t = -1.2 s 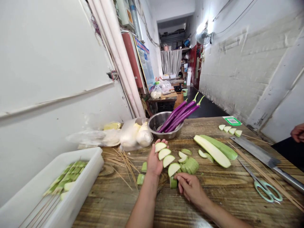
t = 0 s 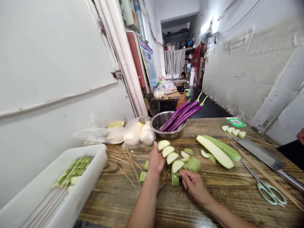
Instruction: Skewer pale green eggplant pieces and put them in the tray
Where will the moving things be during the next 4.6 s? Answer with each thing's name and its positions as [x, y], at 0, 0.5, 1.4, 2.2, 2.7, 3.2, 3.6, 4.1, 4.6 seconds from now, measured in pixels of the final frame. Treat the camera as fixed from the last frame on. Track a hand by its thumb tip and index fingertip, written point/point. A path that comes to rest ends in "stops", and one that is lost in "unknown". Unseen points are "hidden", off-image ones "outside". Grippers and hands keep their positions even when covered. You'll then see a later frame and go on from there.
skewer with four pale green eggplant pieces: [171, 156] [171, 158] [169, 143] [106, 163] [60, 178] [62, 176] stops
left hand: [157, 142]/[162, 143] [162, 144]/[162, 143] [147, 162]/[153, 153] unknown
right hand: [181, 172]/[178, 178] [179, 175]/[177, 182] [165, 178]/[165, 174] unknown

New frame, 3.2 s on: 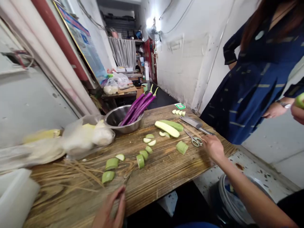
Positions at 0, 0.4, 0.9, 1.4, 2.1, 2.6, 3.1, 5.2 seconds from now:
thin bamboo skewer: hidden hidden hidden [191, 148] [134, 148] [138, 144] [146, 156] hidden
half-moon pale green eggplant slice: [140, 162] [140, 162] [140, 162] [140, 162] [141, 156] [116, 150] [119, 140] [122, 141]
left hand: [124, 198]/[123, 186] [144, 167]/[140, 149] [145, 165]/[142, 151] [146, 163]/[141, 153] [148, 160]/[141, 153] [116, 148]/[120, 145] [122, 138]/[121, 135] [112, 139]/[124, 134]
right hand: [201, 140]/[200, 141] [202, 138]/[205, 141] [204, 139]/[206, 141] [197, 155]/[196, 151] [147, 158]/[143, 154] [148, 155]/[145, 151] [152, 159]/[153, 161] unknown

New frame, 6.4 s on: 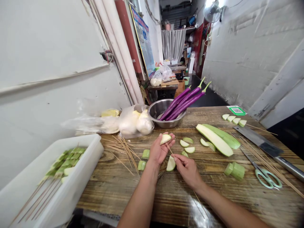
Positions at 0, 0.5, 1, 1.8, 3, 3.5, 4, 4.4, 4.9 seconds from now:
thin bamboo skewer: [180, 167] [180, 169] [182, 172] [184, 176] [182, 172] [180, 170] [180, 166] [180, 162] [200, 144]
half-moon pale green eggplant slice: [165, 139] [166, 139] [169, 141] [173, 143] [176, 146] [172, 143] [177, 147] [175, 145] [194, 132]
left hand: [162, 134]/[167, 134] [163, 135]/[168, 134] [166, 136]/[171, 136] [171, 138]/[175, 138] [175, 142]/[179, 141] [171, 139]/[174, 139] [174, 141]/[178, 141] [163, 136]/[178, 134] [174, 148]/[171, 152]
right hand: [175, 158]/[169, 155] [175, 158]/[169, 156] [176, 158]/[170, 157] [176, 157]/[169, 159] [177, 155]/[171, 158] [175, 154]/[171, 161] [176, 154]/[171, 158] [178, 152]/[173, 155] [198, 139]/[197, 140]

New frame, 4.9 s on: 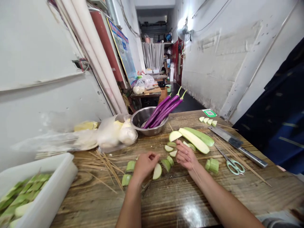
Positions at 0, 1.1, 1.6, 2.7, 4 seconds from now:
thin bamboo skewer: [181, 146] [160, 179] [162, 175] stops
half-moon pale green eggplant slice: [175, 136] [153, 167] [156, 164] stops
half-moon pale green eggplant slice: [157, 171] [140, 149] [145, 149] stops
left hand: [159, 154]/[156, 158] [135, 145]/[144, 143] [137, 145]/[147, 142] stops
right hand: [179, 141]/[178, 143] [157, 174]/[154, 181] [159, 171]/[155, 176] stops

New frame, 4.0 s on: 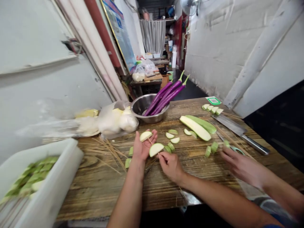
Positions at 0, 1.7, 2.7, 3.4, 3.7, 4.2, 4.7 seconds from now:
half-moon pale green eggplant slice: [145, 136] [147, 137] [149, 137] [148, 137] [149, 137] [151, 137] [153, 138]
left hand: [138, 131]/[149, 131] [148, 135]/[146, 136] [147, 136]/[148, 136] [147, 136]/[148, 136] [147, 136]/[148, 136] [149, 136]/[150, 137] [150, 135]/[154, 136]

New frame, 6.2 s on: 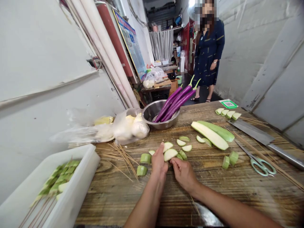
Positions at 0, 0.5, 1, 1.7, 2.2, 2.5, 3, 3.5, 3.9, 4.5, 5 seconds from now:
thin bamboo skewer: [177, 168] [180, 164] [179, 164] [178, 162] [173, 159] [174, 161] [177, 160] [173, 166] [174, 163] [192, 143] [196, 148]
half-moon pale green eggplant slice: [170, 155] [172, 149] [173, 150] [173, 149] [168, 147] [169, 149] [173, 148] [167, 157] [169, 155] [189, 131] [190, 138]
half-moon pale green eggplant slice: [167, 146] [169, 142] [168, 142] [168, 142] [162, 138] [163, 140] [165, 137] [159, 144] [164, 145] [186, 121] [185, 130]
left hand: [164, 143]/[165, 145] [166, 141]/[169, 141] [172, 144]/[174, 146] [173, 145]/[174, 146] [166, 144]/[168, 143] [167, 145]/[169, 143] [169, 143]/[172, 145] [155, 139]/[159, 140] [160, 140]/[164, 140] [142, 177]/[139, 169] [184, 168]/[178, 152]
right hand: [173, 162]/[170, 167] [175, 157]/[171, 162] [174, 158]/[171, 160] [175, 157]/[174, 163] [172, 157]/[168, 160] [173, 159]/[171, 166] [174, 156]/[170, 161] [171, 164]/[170, 171] [172, 161]/[171, 168] [191, 140]/[186, 140] [194, 146]/[189, 148]

